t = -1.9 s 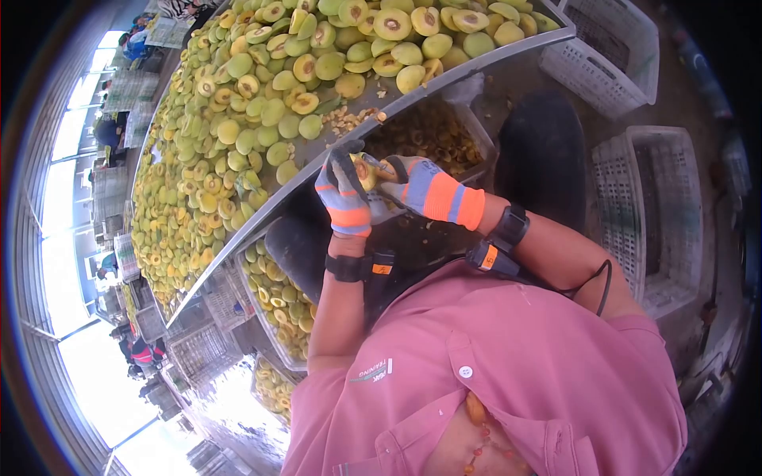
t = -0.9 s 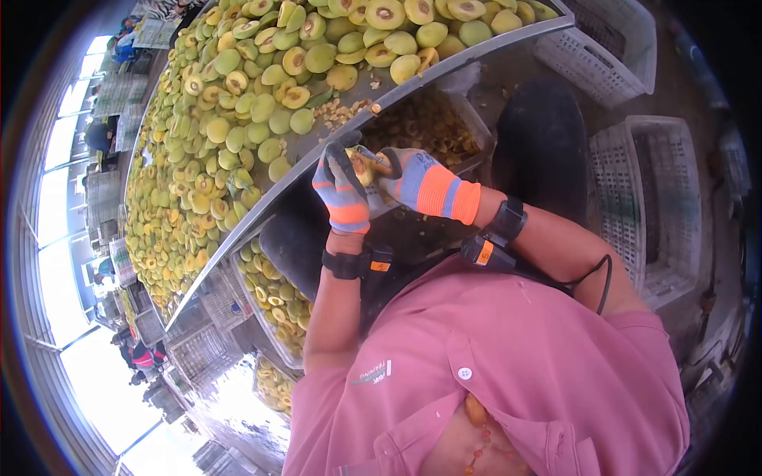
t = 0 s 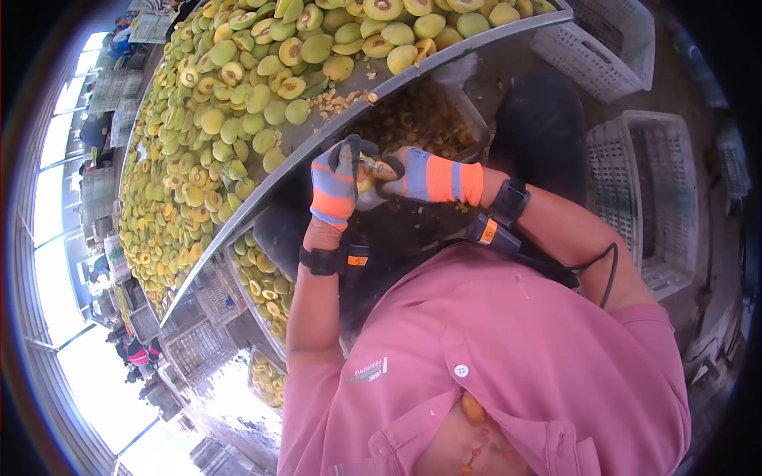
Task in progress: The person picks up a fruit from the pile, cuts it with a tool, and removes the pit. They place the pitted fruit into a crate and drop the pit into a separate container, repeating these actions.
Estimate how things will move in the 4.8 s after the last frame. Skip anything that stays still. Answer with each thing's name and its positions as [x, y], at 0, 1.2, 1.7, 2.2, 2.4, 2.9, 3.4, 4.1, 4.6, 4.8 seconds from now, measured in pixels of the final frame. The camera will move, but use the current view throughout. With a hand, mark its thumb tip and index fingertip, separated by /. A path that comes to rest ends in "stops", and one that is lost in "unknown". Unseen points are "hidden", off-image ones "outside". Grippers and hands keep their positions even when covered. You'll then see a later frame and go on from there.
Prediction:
wooden-handled pitting knife: [381, 170] [387, 184] [387, 192] [399, 164] [388, 171] [383, 186] [379, 181] [382, 169] [365, 139] [372, 138]
yellow-green peach half: [364, 174] [373, 184] [368, 179] [312, 198] [269, 232] hidden hidden hidden hidden hidden
green peach half: [298, 112] [298, 112] [298, 112] [298, 112] [298, 112] [298, 112] [298, 112] [298, 114] [334, 133] [341, 133]
left hand: [348, 143]/[369, 148] [367, 168]/[376, 157] [358, 166]/[371, 162] [283, 193]/[308, 174] [255, 229]/[257, 215] [287, 329]/[283, 328] [217, 218]/[214, 210] [302, 117]/[289, 107] [337, 141]/[323, 124] [334, 131]/[333, 116]
right hand: [383, 192]/[387, 187] [392, 203]/[406, 198] [395, 214]/[394, 220] [385, 179]/[394, 185] [376, 185]/[386, 191] [374, 204]/[392, 207] [373, 199]/[381, 202] [378, 186]/[378, 182] [361, 160]/[363, 147] [366, 159]/[370, 146]

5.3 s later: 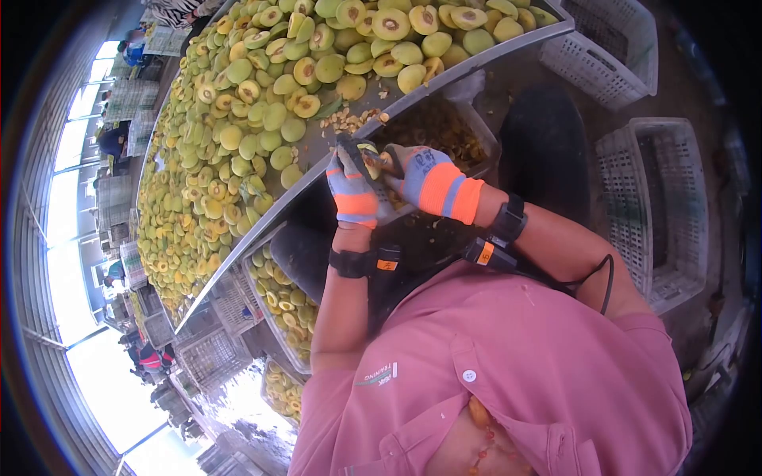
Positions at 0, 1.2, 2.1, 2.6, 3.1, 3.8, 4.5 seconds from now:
wooden-handled pitting knife: [385, 162] [390, 176] [406, 185] [398, 181] [398, 186] [402, 208] [404, 174]
green peach half: [368, 161] [362, 181] [393, 194] [389, 180] [388, 183] [391, 199] [316, 232]
left hand: [342, 144]/[357, 139] [337, 151]/[363, 156] [382, 148]/[381, 178] [375, 156]/[384, 155] [378, 163]/[388, 163] [382, 180]/[398, 186] [284, 233]/[308, 211]
right hand: [385, 180]/[395, 165] [390, 199]/[390, 184] [405, 204]/[408, 194] [390, 200]/[400, 202] [396, 208]/[406, 209] [406, 232]/[406, 230] [394, 181]/[402, 189]

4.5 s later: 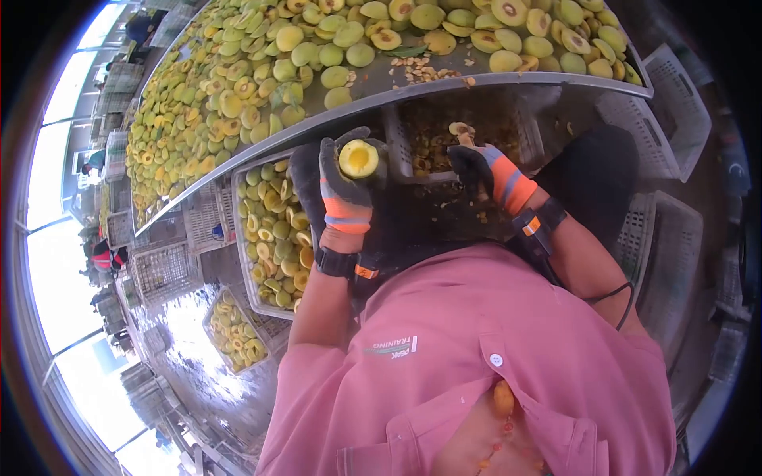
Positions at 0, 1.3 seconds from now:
wooden-handled pitting knife: [466, 140] [453, 155]
left hand: [328, 144]/[364, 132] [269, 212]/[267, 207]
right hand: [453, 142]/[457, 154] [450, 182]/[438, 172]

